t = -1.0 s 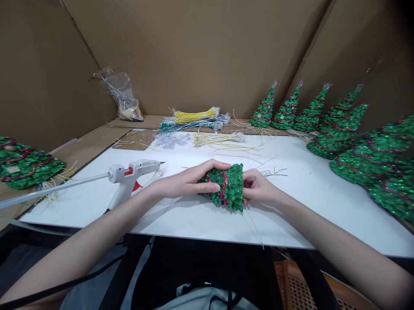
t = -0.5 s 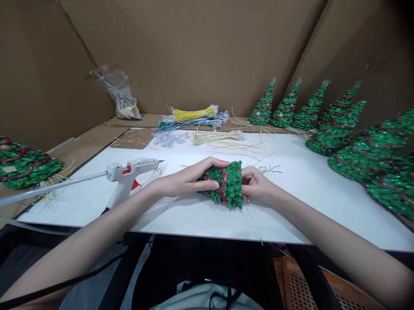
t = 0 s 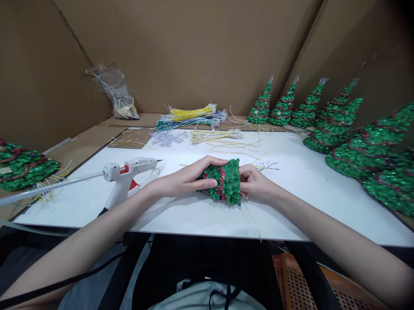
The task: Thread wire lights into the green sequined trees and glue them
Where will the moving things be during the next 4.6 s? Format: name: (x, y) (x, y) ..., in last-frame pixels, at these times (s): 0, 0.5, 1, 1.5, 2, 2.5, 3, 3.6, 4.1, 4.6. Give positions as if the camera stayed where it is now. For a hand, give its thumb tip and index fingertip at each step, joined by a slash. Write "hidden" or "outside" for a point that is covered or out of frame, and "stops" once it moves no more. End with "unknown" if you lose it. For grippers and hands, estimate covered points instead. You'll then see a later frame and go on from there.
wooden-handled awl: (186, 164) (186, 164) (186, 164) (186, 164) (186, 164) (186, 164) (186, 164) (203, 165) (205, 172) (207, 178)
left hand: (216, 182)/(228, 164) (218, 182)/(227, 164) (218, 182)/(228, 164) (208, 177)/(221, 162) (199, 196)/(210, 186) (198, 195)/(205, 182) (192, 181)/(198, 171) (205, 165)/(204, 165) (205, 171)/(199, 171) (209, 180)/(201, 177)
right hand: (232, 188)/(236, 191) (232, 189)/(236, 191) (232, 189)/(236, 191) (231, 188)/(237, 191) (230, 180)/(230, 189) (236, 185)/(230, 190) stops

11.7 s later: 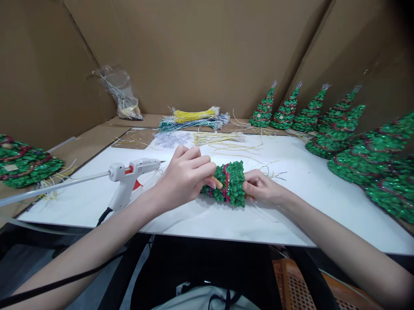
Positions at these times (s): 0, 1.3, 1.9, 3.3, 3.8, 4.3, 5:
green sequined tree: (226, 184) (220, 184) (222, 183) (219, 189) (220, 189) (222, 185) (225, 191)
wooden-handled awl: (215, 181) hidden hidden (202, 161) stops
yellow and white wire light: hidden hidden hidden (143, 174) (148, 185) (143, 191) (147, 194)
left hand: (215, 175)/(208, 181) (216, 160)/(215, 153) (228, 157)/(228, 150) (205, 172)/(205, 168) (208, 173)/(212, 171) (204, 172)/(205, 171) (208, 178)/(208, 177)
right hand: (242, 186)/(250, 198) (242, 184)/(252, 192) (243, 184)/(252, 191) (243, 192)/(239, 197) (246, 195)/(232, 192) (249, 203)/(245, 196) (252, 220)/(263, 203)

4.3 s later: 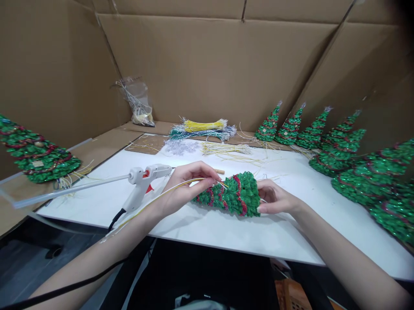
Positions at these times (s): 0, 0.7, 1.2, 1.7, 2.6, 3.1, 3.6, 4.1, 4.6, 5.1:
green sequined tree: (230, 195) (233, 200) (234, 203) (233, 200) (234, 208) (233, 203) stops
yellow and white wire light: (162, 195) (164, 198) (158, 213) (145, 215) (141, 224) (148, 222) (153, 229) (151, 225) (153, 225) (159, 226)
left hand: (218, 181)/(218, 180) (220, 187)/(220, 186) (216, 194)/(218, 195) (210, 189)/(212, 189) (216, 194)/(218, 194) (218, 193)/(220, 193) (218, 195)/(220, 197) (217, 195)/(219, 196) (217, 195)/(218, 197) (223, 194)/(224, 198)
right hand: (257, 214)/(252, 207) (259, 231)/(270, 215) (264, 216)/(252, 214) (261, 221)/(259, 214) (272, 237)/(250, 219) (260, 237)/(252, 222) (261, 225)/(254, 221) (346, 255)/(285, 237) (255, 186)/(262, 206) (250, 193)/(266, 207)

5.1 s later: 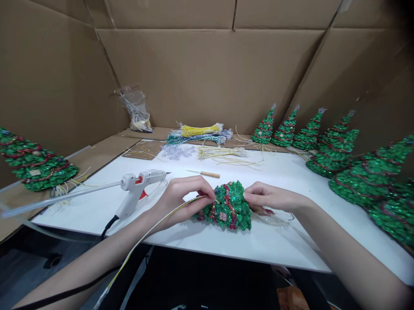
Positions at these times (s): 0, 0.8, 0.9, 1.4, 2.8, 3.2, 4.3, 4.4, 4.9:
yellow and white wire light: (148, 232) (162, 238) (162, 240) (170, 244) (167, 206) (169, 205) (183, 210) (179, 208) (188, 197)
left hand: (213, 199)/(215, 203) (213, 202)/(213, 204) (213, 203)/(213, 205) (214, 199)/(213, 204) (209, 191)/(211, 188) (209, 190)/(214, 189) (218, 196)/(222, 197) (218, 195)/(220, 196) (219, 192)/(221, 194)
right hand: (242, 197)/(260, 211) (241, 197)/(253, 215) (241, 197)/(252, 214) (242, 195)/(249, 208) (243, 191)/(249, 202) (243, 191)/(248, 203) stops

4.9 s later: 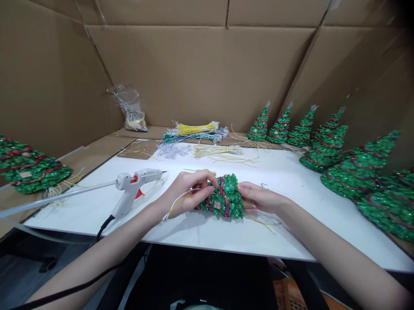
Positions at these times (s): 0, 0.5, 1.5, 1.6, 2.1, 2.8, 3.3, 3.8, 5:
yellow and white wire light: (183, 195) (182, 189) (194, 189) (193, 189) (194, 187) (194, 187) (193, 187) (194, 188) (209, 194)
left hand: (213, 189)/(216, 190) (207, 183)/(211, 183) (215, 186)/(217, 187) (215, 186)/(217, 187) (210, 183)/(211, 181) (210, 183)/(211, 183) (209, 184)/(211, 184) (208, 184)/(212, 184) (210, 187)/(210, 183)

